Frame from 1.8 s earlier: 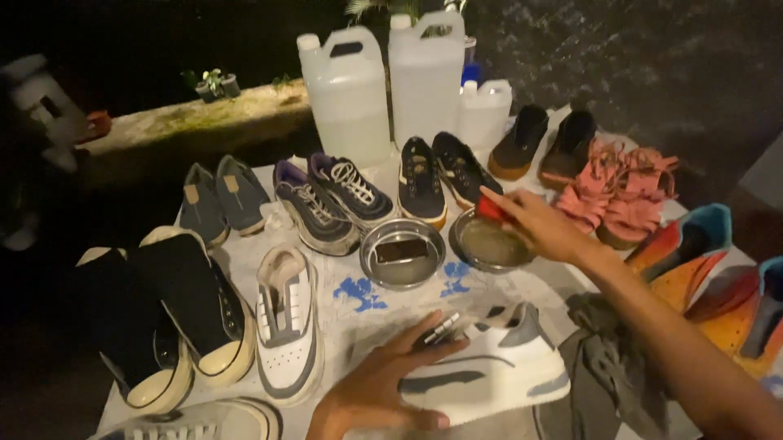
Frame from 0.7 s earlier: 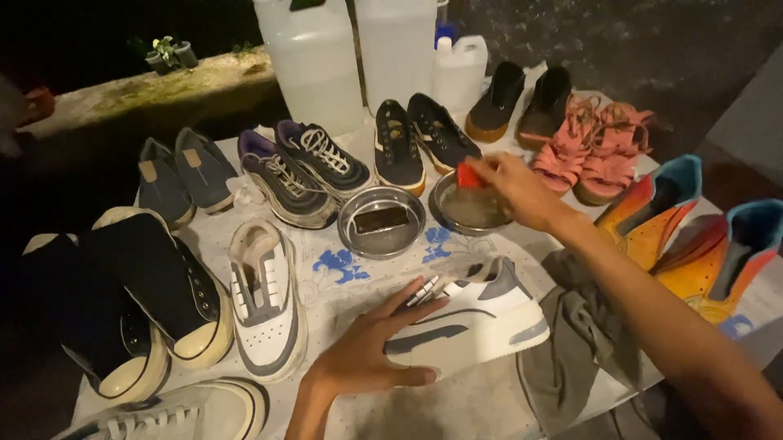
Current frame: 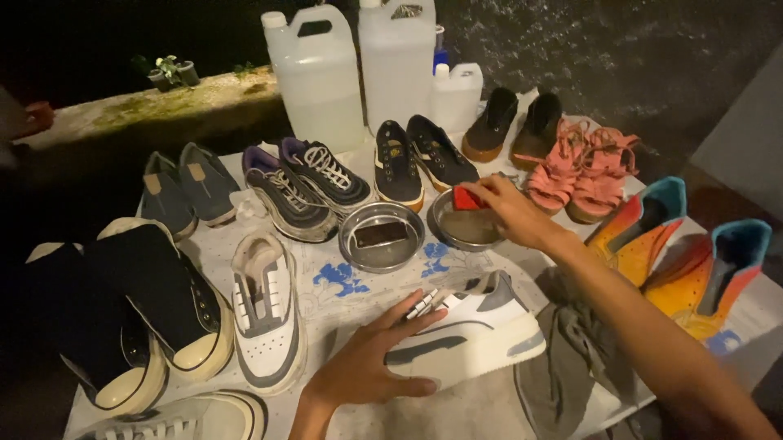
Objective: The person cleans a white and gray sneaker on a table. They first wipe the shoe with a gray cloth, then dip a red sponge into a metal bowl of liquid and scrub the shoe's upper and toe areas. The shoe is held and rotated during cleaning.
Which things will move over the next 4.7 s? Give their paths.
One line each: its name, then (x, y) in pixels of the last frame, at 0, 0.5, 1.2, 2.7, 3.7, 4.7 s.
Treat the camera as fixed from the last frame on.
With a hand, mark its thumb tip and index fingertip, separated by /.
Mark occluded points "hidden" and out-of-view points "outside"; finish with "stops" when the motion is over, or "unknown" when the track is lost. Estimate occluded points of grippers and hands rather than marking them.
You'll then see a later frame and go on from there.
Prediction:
white and gray sneaker: (453, 336) (453, 337) (455, 335) (459, 336) (472, 345) (464, 333)
left hand: (436, 388)/(445, 314) (435, 386)/(444, 307) (435, 385)/(445, 307) (435, 388)/(443, 309) (476, 371)/(519, 316) (498, 365)/(516, 310)

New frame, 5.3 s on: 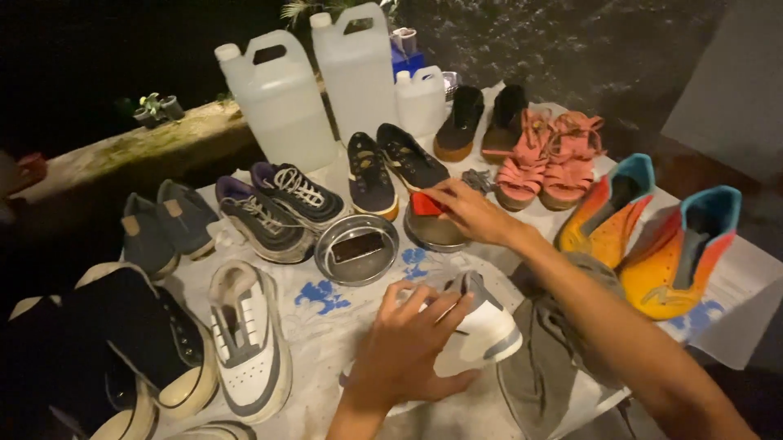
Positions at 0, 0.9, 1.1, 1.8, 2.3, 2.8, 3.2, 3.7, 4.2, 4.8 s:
red scrub brush: (429, 203) (433, 197) (440, 201) (439, 194) (448, 190) (438, 199) (443, 197) (458, 202) (483, 297) (482, 295)
left hand: (481, 370)/(471, 298) (439, 303)/(452, 270) (435, 304)/(449, 274) (446, 310)/(444, 311) (435, 308)/(439, 303) (432, 298)/(438, 300) (439, 304)/(441, 307) (425, 303)/(440, 302) (439, 301)/(446, 301) (437, 297)/(446, 292)
right hand: (441, 214)/(422, 189) (464, 209)/(427, 184) (457, 210)/(436, 194) (438, 181)/(437, 196) (463, 203)/(442, 176) (469, 200)/(429, 186) (473, 213)/(436, 183) (466, 220)/(451, 184) (505, 306)/(469, 274) (462, 325)/(472, 277)

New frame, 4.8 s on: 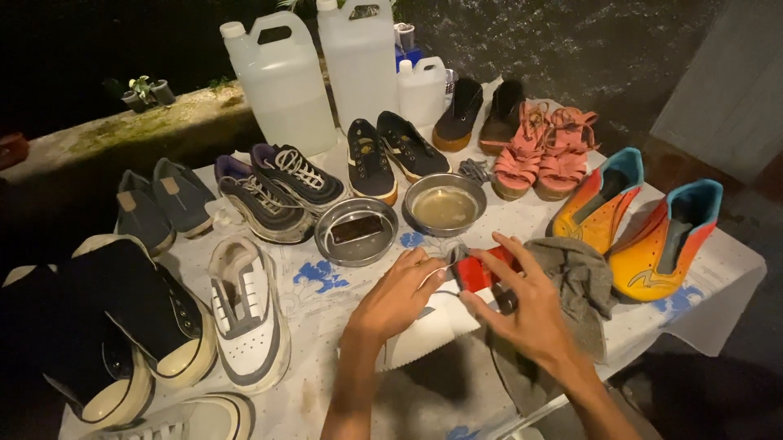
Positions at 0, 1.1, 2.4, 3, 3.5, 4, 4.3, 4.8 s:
red scrub brush: (483, 269) (493, 272) (505, 266) (495, 271) (497, 273) (501, 270) (510, 268) (498, 270)
left hand: (440, 270)/(447, 268) (439, 272)/(448, 269) (445, 279)/(453, 277) stops
right hand: (463, 297)/(475, 251) (475, 299)/(481, 255) (490, 296)/(494, 256) (476, 305)/(480, 261) (478, 306)/(480, 264) (484, 301)/(486, 261) (487, 299)/(493, 257) (475, 302)/(483, 260)

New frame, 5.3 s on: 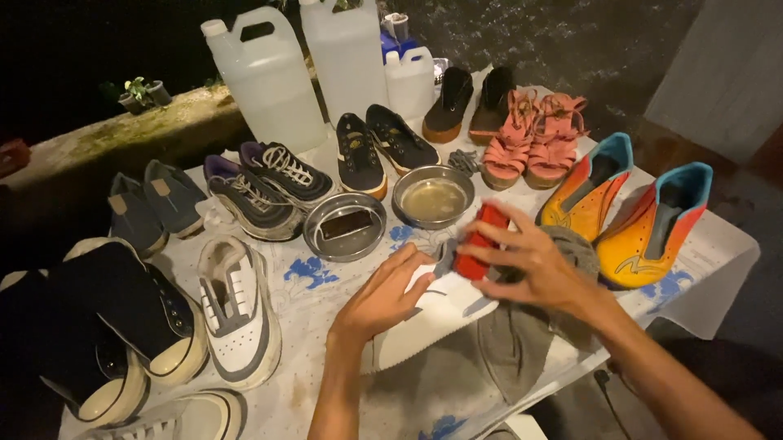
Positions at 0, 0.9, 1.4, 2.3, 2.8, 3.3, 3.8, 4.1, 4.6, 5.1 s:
white and gray sneaker: (422, 304) (422, 304) (424, 305) (414, 317) (413, 316) (409, 323) (413, 331) stops
red scrub brush: (481, 242) (469, 247) (470, 240) (507, 253) (498, 272) (497, 285) (503, 302) (507, 296) (513, 293) (502, 306)
left hand: (430, 276)/(433, 274) (431, 273)/(430, 276) (429, 275)/(430, 275) (475, 286)/(457, 250) (471, 276)/(457, 249) (468, 275)/(459, 253) (468, 282)/(459, 262) stops
right hand: (471, 280)/(460, 251) (480, 290)/(451, 268) (484, 280)/(454, 257) (499, 290)/(493, 247) (488, 298)/(480, 262) (478, 311)/(479, 277) (480, 343)/(473, 289) (483, 319)/(488, 283) (488, 325)/(493, 280) (481, 350)/(477, 303)

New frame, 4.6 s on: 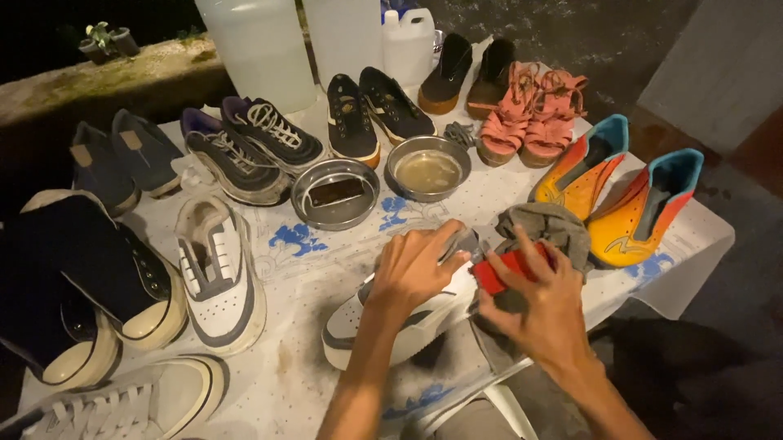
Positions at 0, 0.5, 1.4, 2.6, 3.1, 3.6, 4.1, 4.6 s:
red scrub brush: (509, 266) (497, 279) (511, 275) (503, 279) (516, 263) (543, 246) (502, 247) (501, 250)
left hand: (463, 254)/(453, 234) (469, 254)/(453, 239) (473, 262)/(462, 236) (473, 265)/(460, 237) (462, 257)/(462, 238) (470, 254)/(460, 233) (457, 247)/(453, 227) (458, 238)/(452, 222)
right hand: (481, 297)/(489, 252) (473, 321)/(472, 275) (482, 308)/(487, 267) (480, 310)/(473, 272) (497, 287)/(500, 254) (520, 267)/(541, 221) (480, 271)/(490, 233) (480, 272)/(487, 237)

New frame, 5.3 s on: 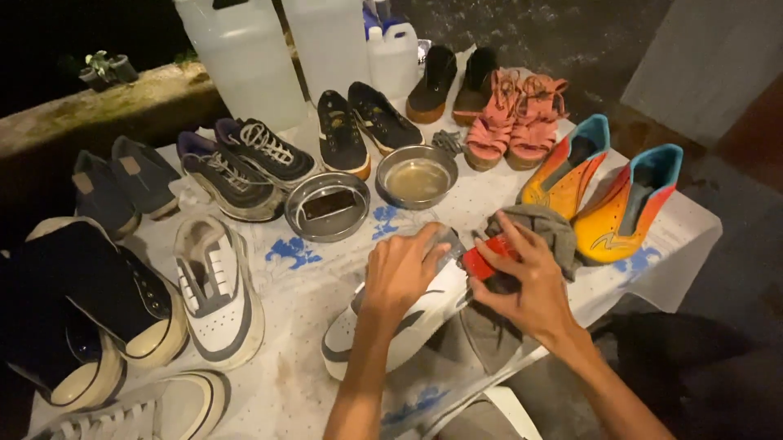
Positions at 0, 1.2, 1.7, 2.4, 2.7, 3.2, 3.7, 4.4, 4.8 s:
white and gray sneaker: (399, 304) (395, 303) (397, 302) (398, 303) (398, 303) (394, 304) (405, 312) (431, 312) (433, 317)
red scrub brush: (492, 254) (476, 274) (484, 268) (495, 258) (501, 256) (471, 245) (433, 228) stops
left hand: (445, 246)/(438, 230) (445, 246)/(440, 230) (445, 247)/(440, 232) (445, 245)/(440, 230) (445, 245)/(439, 230) (417, 229)/(410, 226) (381, 229)/(365, 221) (399, 234)/(393, 220) (401, 239)/(397, 226)
right hand: (475, 282)/(476, 247) (460, 307)/(452, 272) (465, 301)/(459, 271) (482, 285)/(479, 251) (484, 281)/(482, 251) (448, 264)/(463, 228) (415, 250)/(412, 220) (420, 261)/(416, 229) (418, 252)/(413, 226)

